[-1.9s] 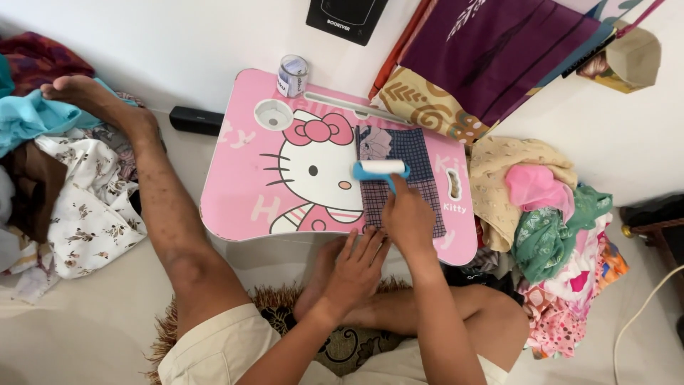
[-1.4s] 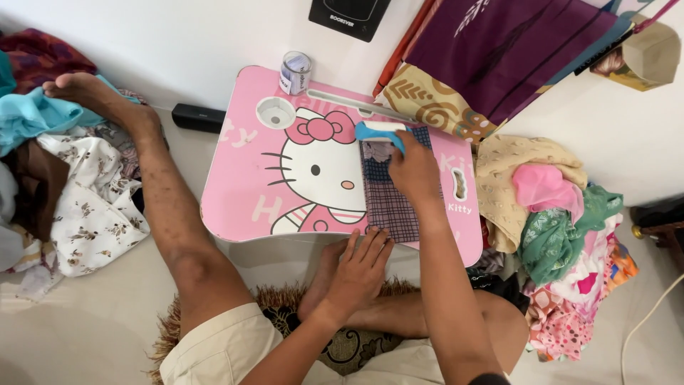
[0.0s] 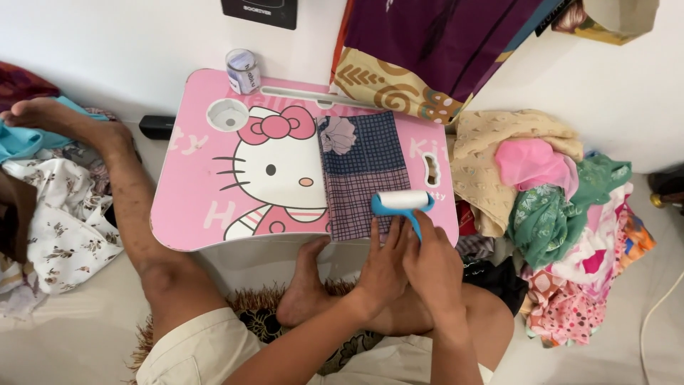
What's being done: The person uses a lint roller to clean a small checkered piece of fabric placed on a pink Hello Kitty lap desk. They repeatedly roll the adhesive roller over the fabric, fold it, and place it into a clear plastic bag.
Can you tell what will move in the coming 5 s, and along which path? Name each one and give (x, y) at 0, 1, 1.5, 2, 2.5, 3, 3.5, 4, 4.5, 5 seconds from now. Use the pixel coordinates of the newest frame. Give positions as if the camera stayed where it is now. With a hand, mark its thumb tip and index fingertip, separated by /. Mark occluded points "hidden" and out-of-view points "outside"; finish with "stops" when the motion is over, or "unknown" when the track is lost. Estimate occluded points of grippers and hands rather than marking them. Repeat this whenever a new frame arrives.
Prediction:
blue lint roller: (405, 207) (409, 194) (383, 128) (360, 207) (336, 140) (360, 221) (340, 128) (362, 207) (350, 144) (357, 199)
left hand: (413, 258)/(419, 226) (412, 264)/(422, 224) (420, 255)/(426, 222) (349, 254)/(348, 235) (342, 252)/(352, 238) (343, 254)/(353, 237) (343, 252)/(354, 237) (340, 255)/(350, 237) (339, 253)/(347, 236) (341, 245)/(343, 243)
right hand: (411, 234)/(416, 211) (420, 221)/(421, 195) (393, 145)/(391, 128) (372, 234)/(372, 207) (348, 159)/(346, 146) (369, 248)/(372, 222) (351, 145)/(351, 128) (371, 235)/(373, 210) (361, 167)/(361, 149) (368, 225)/(367, 206)

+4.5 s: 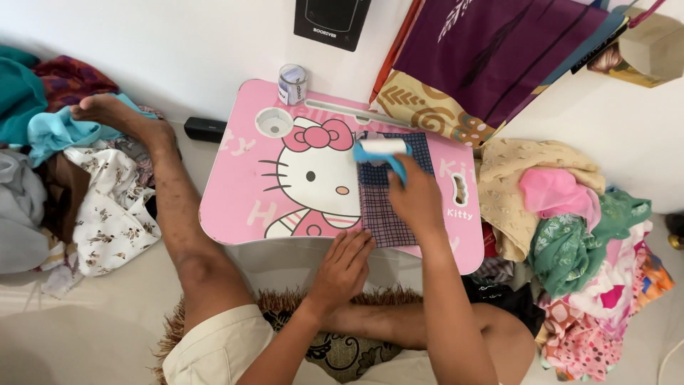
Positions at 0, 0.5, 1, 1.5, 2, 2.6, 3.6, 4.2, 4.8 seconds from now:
blue lint roller: (385, 153) (388, 205) (391, 154) (409, 193) (436, 185) (422, 176) (414, 159) (406, 234) (398, 160)
left hand: (365, 256)/(375, 240) (368, 248)/(370, 247) (365, 248)/(367, 249) (365, 249)/(369, 249) (372, 262)/(383, 253) (415, 286)/(433, 255) (414, 287)/(425, 251) (394, 281)/(400, 252) (384, 270)/(390, 254)
right hand: (394, 175)/(395, 158) (397, 230)/(397, 213) (399, 172)/(403, 158) (415, 217)/(417, 199) (439, 210)/(444, 190) (424, 196)/(427, 180) (422, 178)/(421, 162) (412, 260)/(416, 239) (406, 178)/(408, 162)

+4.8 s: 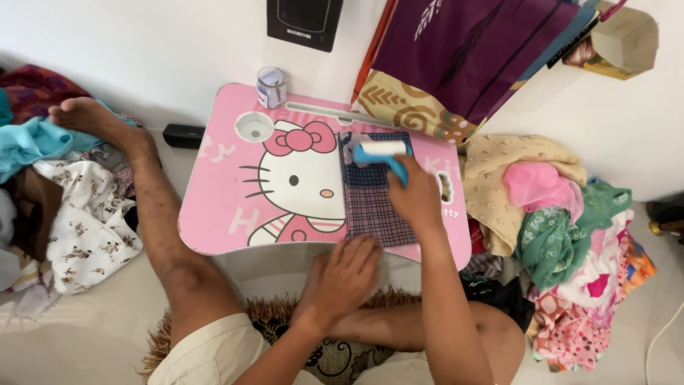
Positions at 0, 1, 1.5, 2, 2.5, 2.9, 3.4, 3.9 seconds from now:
blue lint roller: (384, 155) (354, 148) (370, 228) (359, 153) (395, 216) (391, 156) (418, 241) (401, 161)
left hand: (375, 264)/(380, 248) (361, 253)/(363, 252) (358, 258)/(358, 256) (358, 257)/(359, 256) (354, 256)/(354, 257) (352, 258)/(354, 255) (422, 283)/(427, 258) (420, 298)/(420, 259)
right hand: (392, 172)/(394, 157) (366, 166)/(367, 150) (377, 258)/(381, 232) (369, 172)/(369, 157) (403, 240)/(403, 221) (397, 172)/(398, 158) (426, 269)/(427, 246) (405, 180)/(406, 165)

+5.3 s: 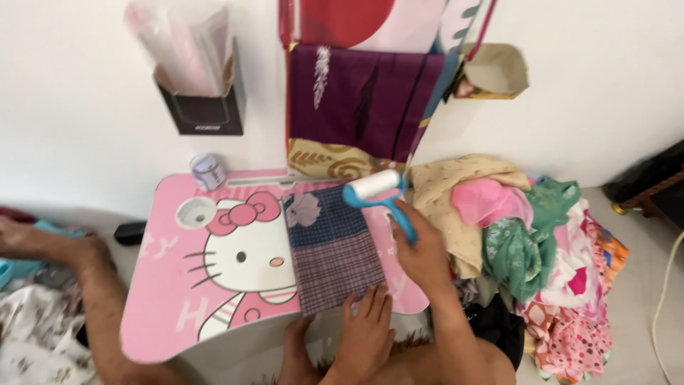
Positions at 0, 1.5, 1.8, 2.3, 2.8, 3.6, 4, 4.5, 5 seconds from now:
blue lint roller: (378, 195) (505, 98) (505, 98) (505, 98) (505, 98) (505, 98) (511, 89) (302, 267) (255, 207)
folded checkered fabric: (332, 245) (353, 262) (341, 260) (335, 249) (322, 237) (323, 231) stops
left hand: (394, 333)/(390, 296) (321, 287)/(326, 269) (266, 225)/(274, 215) (305, 251)/(285, 228) (305, 265)/(271, 260) (319, 293)/(318, 273) (324, 300)/(329, 283) (325, 312)/(331, 300) (325, 314)/(330, 302)
right hand: (394, 224)/(395, 201) (373, 259)/(374, 248) (394, 226)/(401, 215) (378, 217)/(384, 202) (345, 280)/(343, 268) (487, 134)/(519, 114) (511, 130)/(526, 108) (350, 284)/(341, 264) (296, 214)/(288, 197)

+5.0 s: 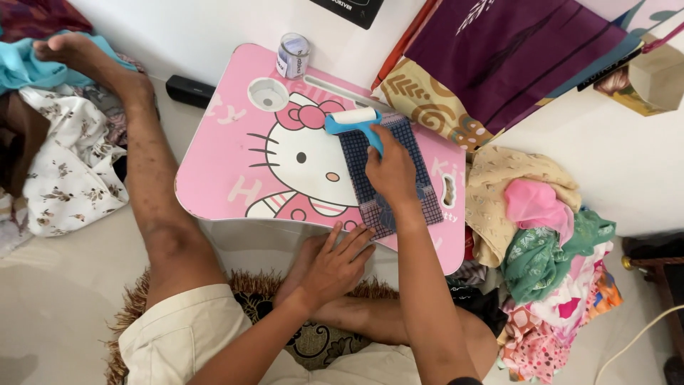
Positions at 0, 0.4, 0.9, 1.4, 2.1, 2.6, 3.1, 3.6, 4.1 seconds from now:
blue lint roller: (356, 122) (425, 221) (426, 141) (424, 220) (407, 151) (373, 169) (387, 171) (383, 163) (442, 209)
folded checkered fabric: (387, 175) (387, 175) (387, 175) (387, 175) (387, 175) (394, 178) (389, 183) (396, 183) (397, 186)
left hand: (364, 255)/(374, 247) (392, 267)/(404, 244) (397, 272)/(416, 238) (372, 260)/(380, 240) (365, 233)/(354, 229) (369, 235)/(364, 253) (370, 233)/(373, 250) (370, 236)/(370, 254) (412, 297)/(432, 255)
right hand: (374, 147)/(372, 126) (437, 258)/(443, 232) (430, 167)/(432, 147) (434, 259)/(436, 229) (414, 178)/(421, 154) (378, 208)/(383, 178) (398, 210)/(405, 178) (385, 193)/(388, 171) (438, 246)/(446, 218)

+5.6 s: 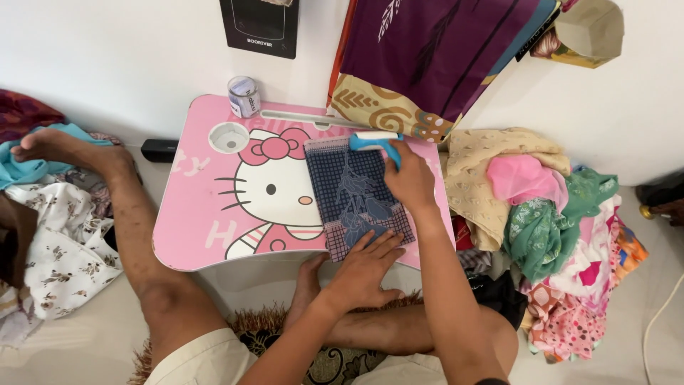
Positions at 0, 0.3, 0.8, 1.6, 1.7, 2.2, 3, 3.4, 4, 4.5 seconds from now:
blue lint roller: (377, 141) (404, 212) (372, 140) (336, 152) (329, 139) (340, 218) (363, 246) (328, 166) (361, 227) (362, 170)
left hand: (404, 295)/(403, 251) (402, 293)/(402, 249) (400, 290)/(405, 246) (401, 287)/(406, 249) (393, 285)/(405, 251) (340, 254)/(349, 247) (329, 254)/(328, 257) (329, 254)/(329, 256) (326, 254)/(330, 251) (321, 256)/(323, 249)
right hand: (387, 161)/(387, 142) (422, 239)/(422, 214) (388, 158)/(386, 139) (349, 177)/(347, 158) (340, 162)/(341, 143) (352, 250)/(355, 225) (379, 283)/(383, 253) (342, 189)/(342, 170) (373, 261)/(378, 237) (386, 199)/(387, 174)

